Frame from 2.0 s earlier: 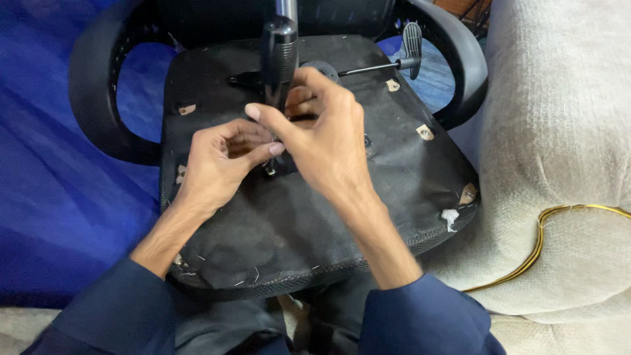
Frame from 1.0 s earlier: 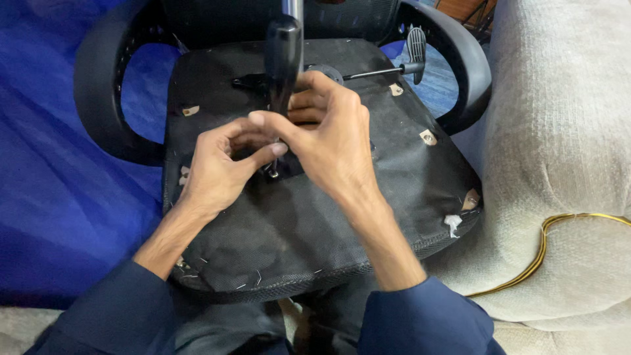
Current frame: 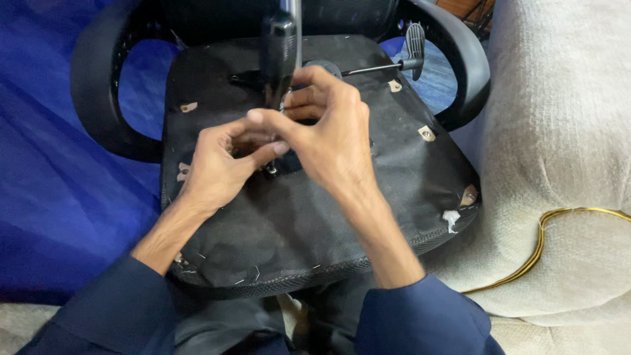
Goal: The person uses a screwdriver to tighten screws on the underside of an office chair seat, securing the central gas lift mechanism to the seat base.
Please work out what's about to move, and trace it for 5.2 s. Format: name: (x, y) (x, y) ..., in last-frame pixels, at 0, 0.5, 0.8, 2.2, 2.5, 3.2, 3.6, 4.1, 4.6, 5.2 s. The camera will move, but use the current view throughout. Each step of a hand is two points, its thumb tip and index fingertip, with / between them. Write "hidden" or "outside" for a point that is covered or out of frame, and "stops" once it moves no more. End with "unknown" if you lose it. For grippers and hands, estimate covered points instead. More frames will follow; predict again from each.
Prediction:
black-handled screwdriver: (276, 84) (276, 80) (281, 82) (285, 79) (279, 79) (280, 81) (279, 83) (295, 87) (406, 88) (363, 118)
black chair gas lift mechanism: (315, 99) (315, 99) (315, 99) (315, 99) (315, 99) (315, 99) (315, 99) (315, 99) (312, 118) (310, 116)
left hand: (279, 149)/(279, 135) (277, 144)/(280, 128) (274, 139)/(280, 129) (275, 140)/(282, 131) (280, 144)/(281, 130) (275, 141)/(283, 135) (278, 146)/(277, 135) (280, 144)/(290, 140) (292, 159)/(275, 108) (275, 150)/(269, 120)
right hand: (256, 113)/(287, 87) (265, 107)/(289, 68) (261, 100)/(277, 67) (267, 98)/(286, 68) (264, 103)/(296, 53) (259, 103)/(281, 74) (265, 110)/(285, 96) (270, 103)/(297, 93) (394, 67)/(382, 91) (351, 104)/(361, 123)

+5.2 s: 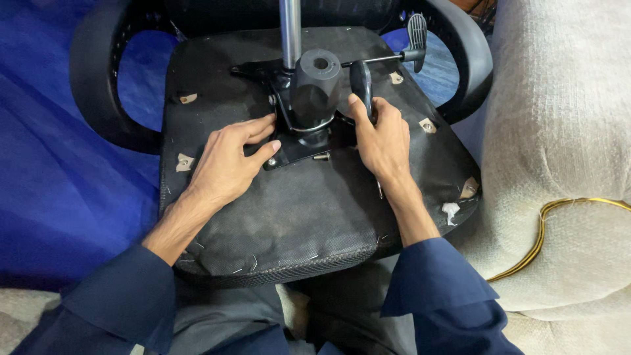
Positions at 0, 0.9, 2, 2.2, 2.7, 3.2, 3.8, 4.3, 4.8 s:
black-handled screwdriver: (366, 110) (385, 109) (381, 107) (376, 110) (354, 91) (344, 81) (345, 80) (356, 78) (359, 77)
left hand: (276, 142)/(270, 112) (270, 146)/(272, 118) (272, 145)/(271, 115) (276, 142)/(268, 108) (281, 127)/(269, 90) (275, 129)/(267, 98) (278, 126)/(268, 91) stops
right hand: (353, 97)/(363, 117) (379, 89)/(368, 110) (371, 92)/(367, 107) (364, 97)/(367, 119) (343, 73)/(340, 89) (334, 71)/(321, 84) (333, 71)/(319, 84) (344, 69)/(330, 73) (351, 68)/(332, 67)

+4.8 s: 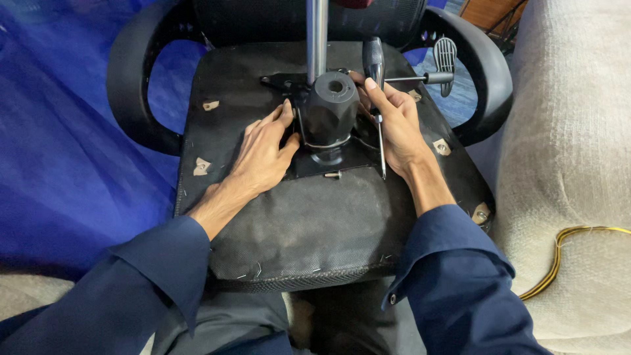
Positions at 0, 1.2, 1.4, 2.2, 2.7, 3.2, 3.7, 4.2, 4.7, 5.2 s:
black-handled screwdriver: (377, 91) (380, 90) (380, 90) (383, 89) (383, 89) (406, 100) (398, 115) (390, 75) (361, 71) (353, 72)
left hand: (296, 135)/(287, 100) (293, 135)/(287, 97) (294, 137)/(287, 93) (291, 138)/(287, 91) (293, 139)/(288, 97) (293, 144)/(283, 88) (304, 151)/(297, 94) (327, 148)/(315, 114) (338, 150)/(322, 89) (336, 144)/(325, 86)
right hand: (369, 81)/(350, 80) (373, 78)/(353, 75) (374, 78)/(355, 75) (374, 77)/(356, 74) (380, 75)/(358, 78) (400, 83)/(393, 96) (380, 99)/(389, 120) (375, 72)/(389, 59) (346, 75)/(368, 58) (341, 87)/(349, 61)

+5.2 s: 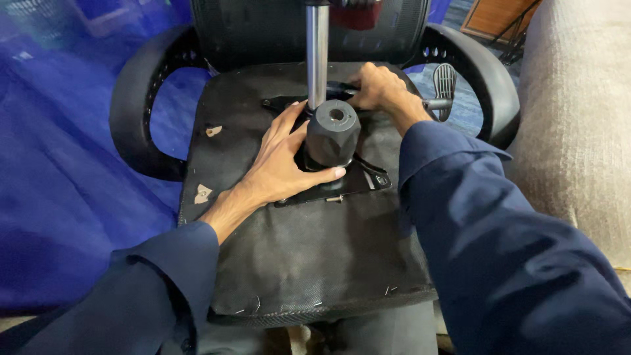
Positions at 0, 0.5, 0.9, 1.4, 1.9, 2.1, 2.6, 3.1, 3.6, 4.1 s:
black-handled screwdriver: (359, 93) (357, 91) (357, 90) (356, 86) (365, 77) (372, 65) (387, 114) (392, 152) (396, 157) (394, 159)
left hand: (339, 177)/(327, 116) (344, 176)/(329, 113) (343, 176)/(328, 117) (342, 175)/(326, 135) (341, 174)/(326, 135) (341, 175)/(326, 137) (343, 177)/(326, 122) (323, 178)/(284, 120) (316, 172)/(288, 123) (324, 178)/(290, 123)
right hand: (346, 108)/(355, 81) (349, 101)/(362, 80) (354, 99)/(365, 81) (351, 95)/(362, 85) (352, 86)/(370, 73) (357, 68)/(370, 52) (370, 130)/(386, 128) (370, 159)/(381, 146) (368, 161)/(376, 139) (373, 167)/(377, 148)

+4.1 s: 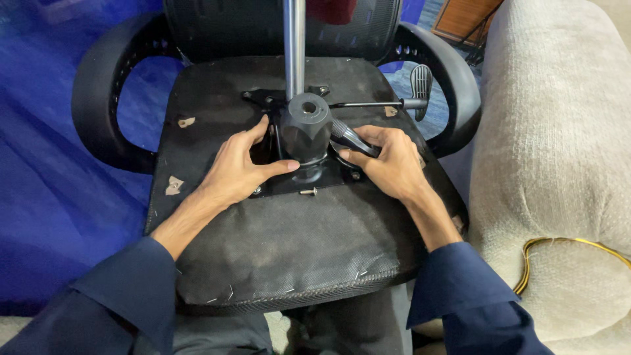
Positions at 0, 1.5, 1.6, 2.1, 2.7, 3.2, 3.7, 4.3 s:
black-handled screwdriver: (366, 148) (384, 148) (397, 138) (460, 102) (426, 96) (425, 91) (403, 90) (385, 93)
small silver screw: (308, 192) (360, 165) (364, 165) (363, 169) (362, 174) (364, 174) hidden hidden
left hand: (299, 166)/(265, 113) (348, 179)/(347, 148) (359, 183)/(365, 149) (362, 190)/(370, 159) (357, 185)/(359, 157) (353, 181)/(358, 159) (365, 166)/(363, 143) (362, 162)/(360, 142)
right hand: (346, 156)/(350, 137) (362, 152)/(385, 138) (375, 137)/(396, 122) (461, 89)/(455, 77) (421, 90)/(415, 73) (419, 85)/(414, 70) (394, 99)/(385, 81) (360, 104)/(386, 101)

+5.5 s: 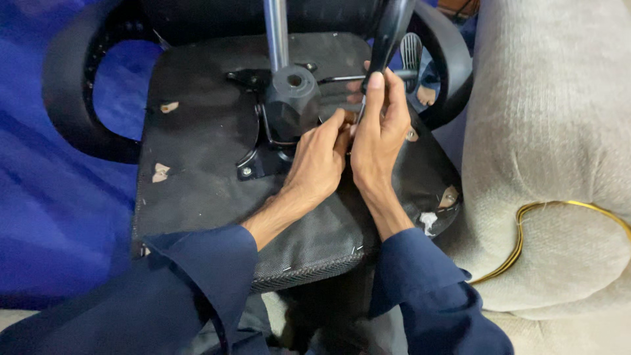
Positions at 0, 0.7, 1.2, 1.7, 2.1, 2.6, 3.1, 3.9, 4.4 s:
black-handled screwdriver: (378, 65) (374, 66) (364, 70) (377, 82) (367, 74) (374, 66) (381, 70) (382, 74) (375, 67)
left hand: (343, 131)/(348, 115) (351, 121)/(353, 114) (346, 120)/(348, 112) (345, 125)/(346, 113) (348, 126)/(343, 110) (349, 118)/(353, 113) (351, 121)/(358, 109) (359, 120)/(353, 118) (364, 122)/(356, 112)
right hand: (375, 79)/(367, 68) (370, 76)/(366, 58) (377, 73)/(365, 57) (354, 80)/(370, 75) (357, 77)/(370, 67) (370, 75)/(371, 60) (374, 75)/(369, 63) (361, 72)/(383, 62) (357, 75)/(374, 55)

